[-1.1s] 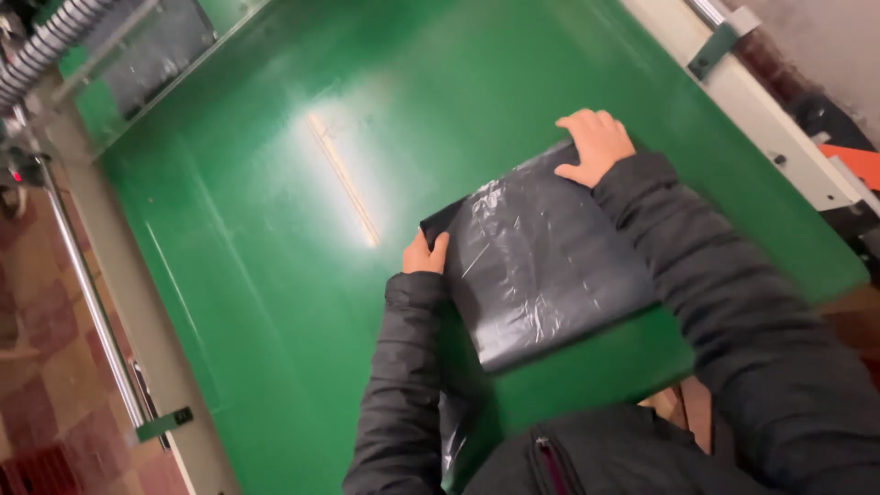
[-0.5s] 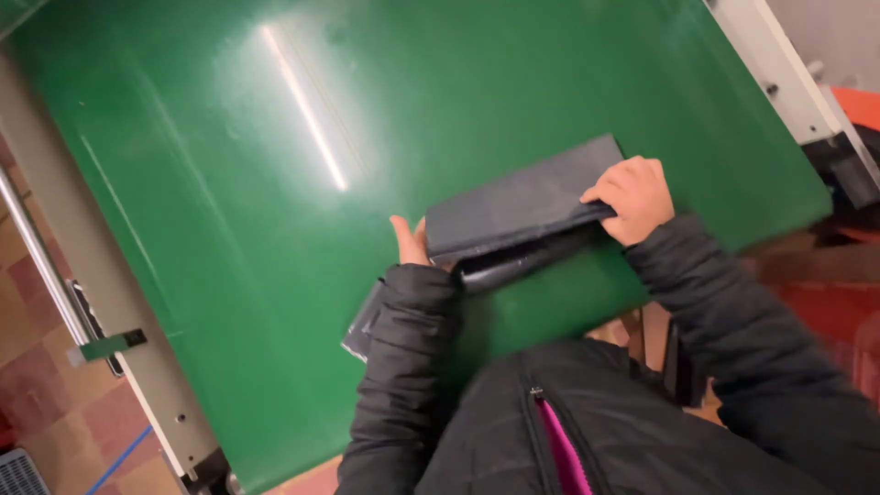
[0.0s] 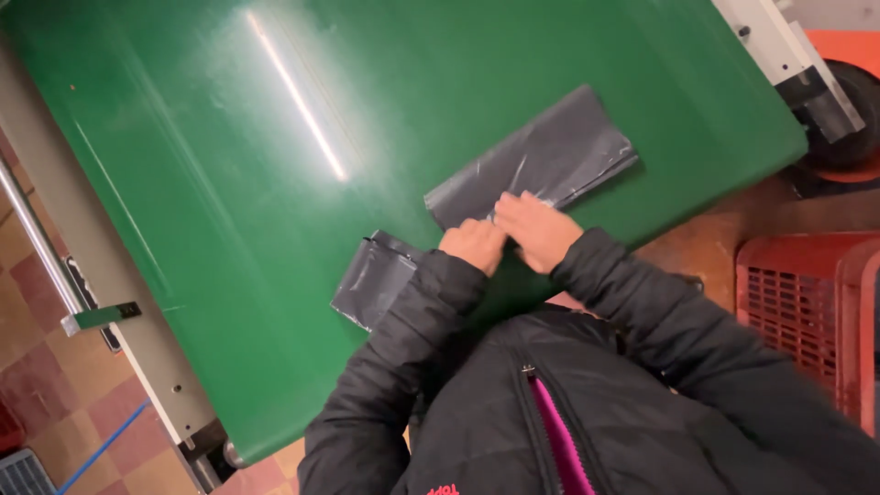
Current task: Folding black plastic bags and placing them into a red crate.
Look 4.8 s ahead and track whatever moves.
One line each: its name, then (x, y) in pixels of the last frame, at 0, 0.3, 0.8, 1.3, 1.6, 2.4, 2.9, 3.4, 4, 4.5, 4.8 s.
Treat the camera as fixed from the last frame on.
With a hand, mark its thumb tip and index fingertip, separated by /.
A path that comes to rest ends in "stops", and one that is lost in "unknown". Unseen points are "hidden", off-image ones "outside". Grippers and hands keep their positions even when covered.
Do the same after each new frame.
black plastic bag: (533, 162) (587, 166) (642, 224) (704, 245) (654, 212) (540, 150) stops
black plastic bag: (374, 279) (374, 279) (443, 307) (399, 331) (391, 352) (400, 206) (395, 204) (404, 233) (414, 234) (402, 202) (432, 211)
left hand: (495, 244)/(494, 239) (480, 191)/(476, 177) (421, 291)/(400, 270) (401, 318)/(395, 299) (394, 325)/(381, 307) (378, 215)/(351, 204) (379, 277)/(375, 268) (379, 293)/(388, 274) (382, 284)/(383, 270) (361, 213)/(352, 225) (227, 261)/(199, 267)
right hand: (525, 246)/(505, 218) (592, 219)/(589, 216) (681, 241)/(692, 238) (747, 255)/(752, 261) (703, 225)/(712, 228) (583, 143)/(588, 140) (457, 244)/(461, 167) (463, 279)/(420, 259) (469, 281)/(440, 270) (448, 210)/(455, 195) (482, 225)/(491, 205)

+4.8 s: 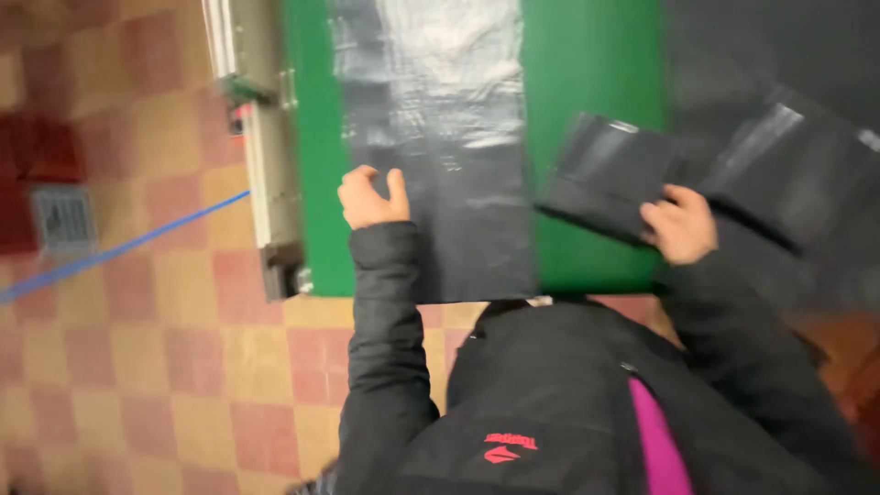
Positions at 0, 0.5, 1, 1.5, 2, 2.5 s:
black plastic bag: (787, 172) (787, 172) (787, 172) (787, 172) (841, 172) (850, 177)
black plastic bag: (609, 179) (666, 199) (624, 194) (644, 211) (601, 196) (601, 196)
left hand: (397, 172)/(373, 171) (317, 106)/(280, 82) (513, 227)/(504, 208) (651, 216)/(651, 166) (694, 196)/(686, 173) (683, 214)/(690, 197)
right hand: (643, 207)/(656, 189) (709, 241)/(735, 226) (650, 218)/(673, 194) (712, 221)/(720, 205) (798, 222)/(849, 185) (784, 244)/(782, 234)

